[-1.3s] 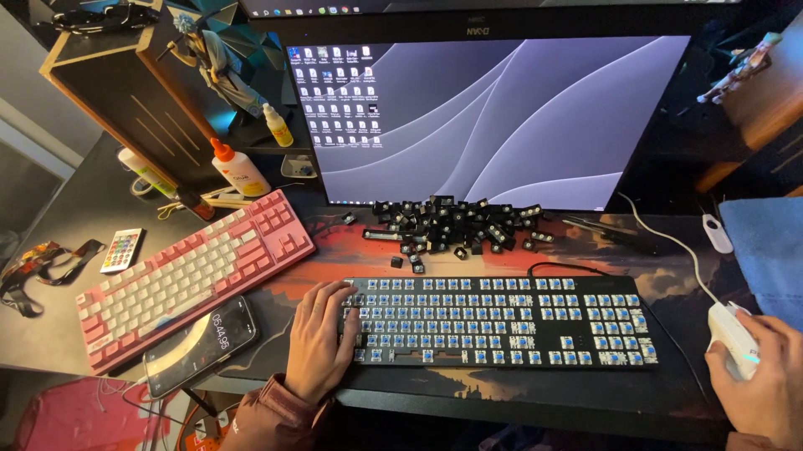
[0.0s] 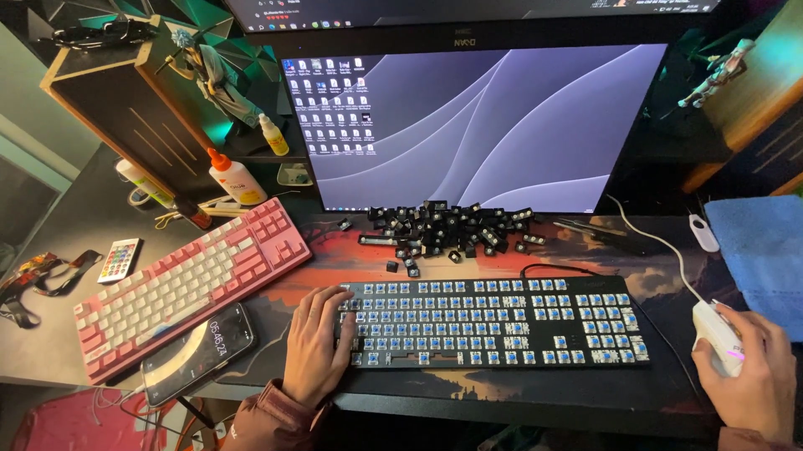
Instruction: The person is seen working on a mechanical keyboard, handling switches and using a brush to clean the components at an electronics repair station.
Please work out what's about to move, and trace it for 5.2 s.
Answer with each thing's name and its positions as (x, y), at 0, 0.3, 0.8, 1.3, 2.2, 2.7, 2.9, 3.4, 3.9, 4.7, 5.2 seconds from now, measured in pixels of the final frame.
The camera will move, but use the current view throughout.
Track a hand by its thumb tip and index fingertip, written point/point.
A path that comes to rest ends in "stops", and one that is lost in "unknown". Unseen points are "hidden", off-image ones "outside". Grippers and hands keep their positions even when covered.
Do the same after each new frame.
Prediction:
white wired computer mouse: (718, 338) (712, 338) (708, 336) (707, 337) (714, 335) (723, 336) (720, 337) (718, 337) (731, 339) (735, 340) (726, 337)
right hand: (707, 343)/(721, 307) (705, 342)/(710, 310) (701, 339)/(701, 310) (700, 342)/(704, 307) (706, 343)/(718, 307) (714, 343)/(728, 309) (711, 345)/(725, 309) (708, 343)/(723, 309) (722, 344)/(735, 312) (727, 343)/(732, 312) (720, 343)/(734, 310)

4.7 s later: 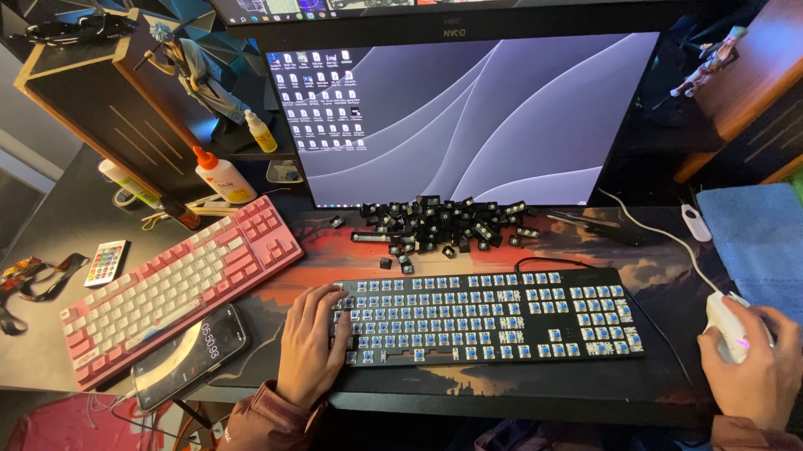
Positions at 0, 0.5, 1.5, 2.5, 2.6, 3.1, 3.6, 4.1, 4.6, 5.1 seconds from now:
right hand: (721, 330)/(726, 300) (714, 331)/(728, 298) (711, 332)/(740, 302) (712, 328)/(735, 292) (711, 329)/(737, 292) (710, 328)/(731, 297) (711, 329)/(726, 293) (709, 329)/(735, 307) (710, 329)/(729, 292) (708, 331)/(742, 294)

